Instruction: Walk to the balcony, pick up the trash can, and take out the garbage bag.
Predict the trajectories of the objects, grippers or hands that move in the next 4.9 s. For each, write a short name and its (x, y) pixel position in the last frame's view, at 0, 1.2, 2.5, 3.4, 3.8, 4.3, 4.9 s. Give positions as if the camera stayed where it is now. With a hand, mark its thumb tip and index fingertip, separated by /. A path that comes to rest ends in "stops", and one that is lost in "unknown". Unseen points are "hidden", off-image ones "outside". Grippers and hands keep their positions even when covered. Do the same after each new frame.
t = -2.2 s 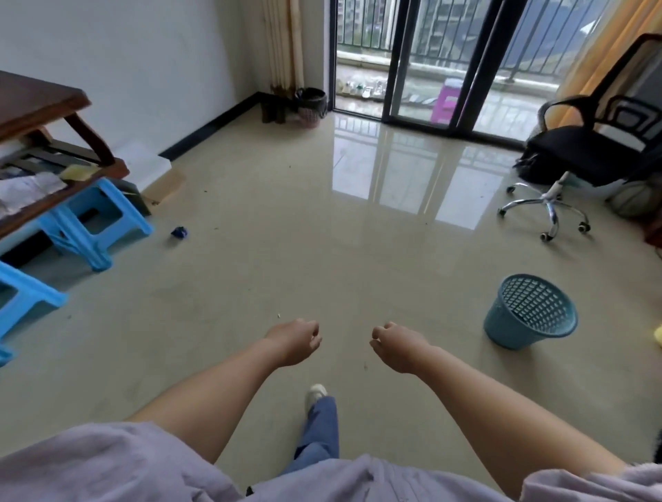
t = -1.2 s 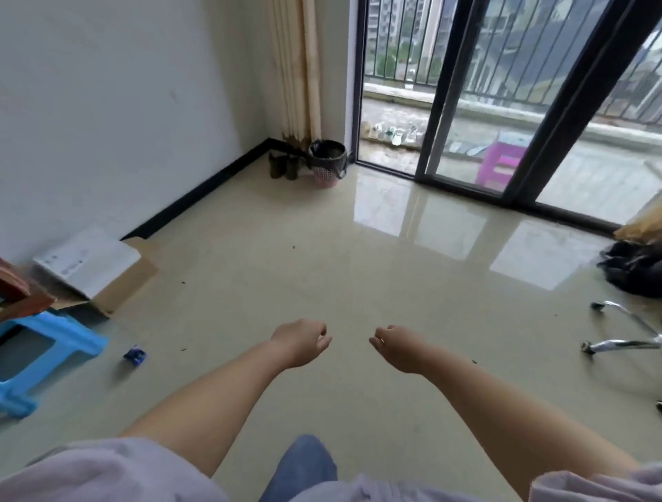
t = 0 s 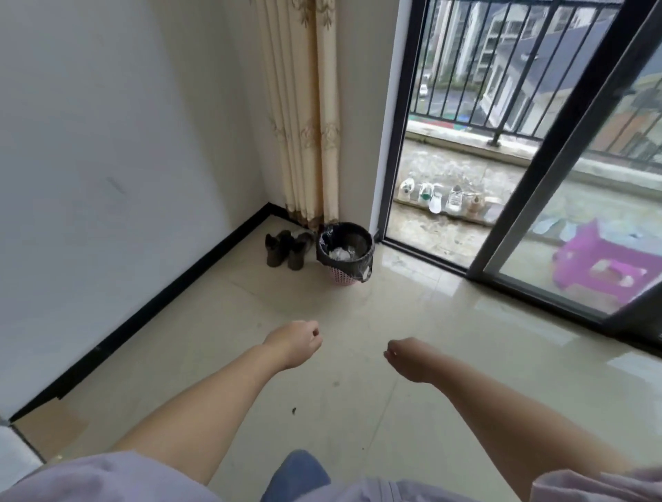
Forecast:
pink perforated trash can: (344, 263) (344, 263) (345, 250) (344, 244) stops
left hand: (320, 333)/(314, 337) (333, 233)/(333, 238) (323, 248)/(325, 250) (340, 242)/(342, 242) (341, 238)/(344, 235) (351, 248)/(358, 240) (344, 239)/(348, 238)
right hand: (387, 347)/(398, 353) (371, 242)/(373, 249) (371, 252)/(370, 256) (363, 268)/(364, 269) (391, 248)/(387, 245) (355, 246)/(357, 248) (366, 245)/(361, 243)

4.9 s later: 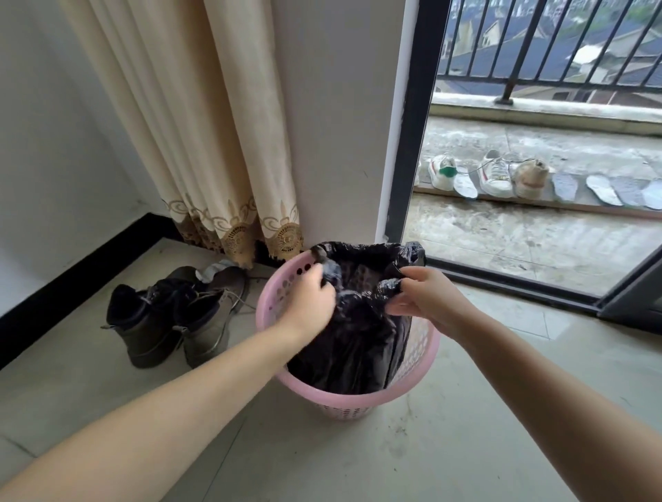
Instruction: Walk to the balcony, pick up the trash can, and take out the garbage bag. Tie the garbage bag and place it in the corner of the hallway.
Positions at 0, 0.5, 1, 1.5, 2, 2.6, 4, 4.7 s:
pink perforated trash can: (346, 336) (346, 336) (346, 336) (348, 333) (315, 311) (312, 285) (321, 284) (321, 284)
black garbage bag: (354, 321) (351, 330) (359, 343) (350, 330) (369, 219) (450, 354) (420, 393) (415, 373)
left hand: (325, 281)/(338, 275) (336, 278)/(343, 289) (355, 294)/(369, 307) (290, 286)/(286, 255) (257, 302)/(261, 299) (269, 292)/(262, 292) (429, 352)/(447, 357) (333, 208)/(351, 212)
right hand: (400, 287)/(380, 283) (370, 305)/(353, 310) (393, 311)/(387, 261) (396, 288)/(381, 288) (474, 184)/(470, 185) (468, 275)/(452, 272) (466, 245)/(464, 257) (489, 257)/(486, 286)

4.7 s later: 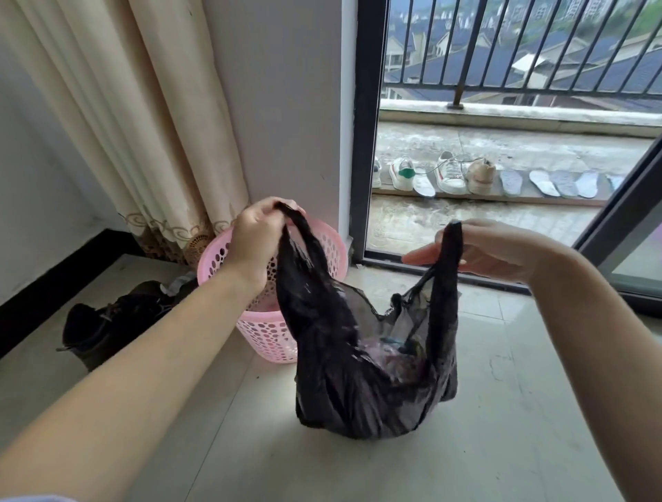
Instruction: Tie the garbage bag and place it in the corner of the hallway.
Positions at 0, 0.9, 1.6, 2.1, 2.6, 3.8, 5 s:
black garbage bag: (372, 357) (354, 368) (353, 366) (357, 366) (351, 379) (351, 399) (349, 392)
left hand: (286, 209)/(302, 211) (359, 278)/(360, 285) (356, 257)/(347, 265) (352, 297)/(361, 299) (351, 293)/(359, 298) (273, 336)/(252, 346) (360, 301)/(344, 320)
right hand: (426, 243)/(425, 270) (359, 254)/(352, 304) (375, 264)/(361, 279) (366, 290)/(371, 300) (370, 286)/(357, 282) (475, 343)/(479, 366) (369, 306)/(375, 316)

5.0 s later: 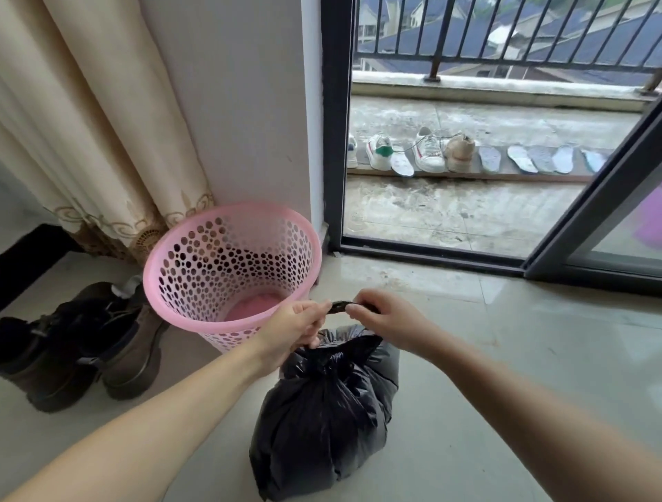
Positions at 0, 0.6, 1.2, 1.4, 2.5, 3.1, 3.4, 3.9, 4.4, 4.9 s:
black garbage bag: (325, 409) (340, 388) hidden hidden hidden hidden hidden hidden hidden hidden
left hand: (335, 303)/(317, 326) (353, 387)/(328, 401) unknown
right hand: (346, 307)/(352, 318) (366, 382)/(378, 390) unknown

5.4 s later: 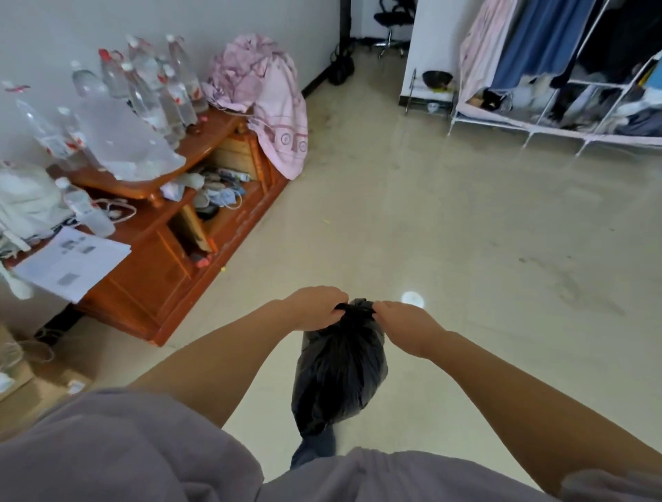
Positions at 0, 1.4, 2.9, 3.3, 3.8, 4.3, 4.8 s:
black garbage bag: (339, 367) (389, 89) (369, 25) (369, 17) (353, 12) (339, 17) (327, 45)
left hand: (341, 307)/(337, 310) (393, 76)/(391, 80) (369, 16)/(368, 17) (366, 10)/(364, 12) (352, 7)/(351, 9) (335, 15)/(336, 17) (313, 33)/(314, 32)
right hand: (375, 313)/(378, 316) (407, 72)/(407, 78) (377, 14)/(377, 18) (373, 6)/(373, 10) (356, 3)/(357, 7) (340, 10)/(341, 13) (326, 43)/(328, 46)

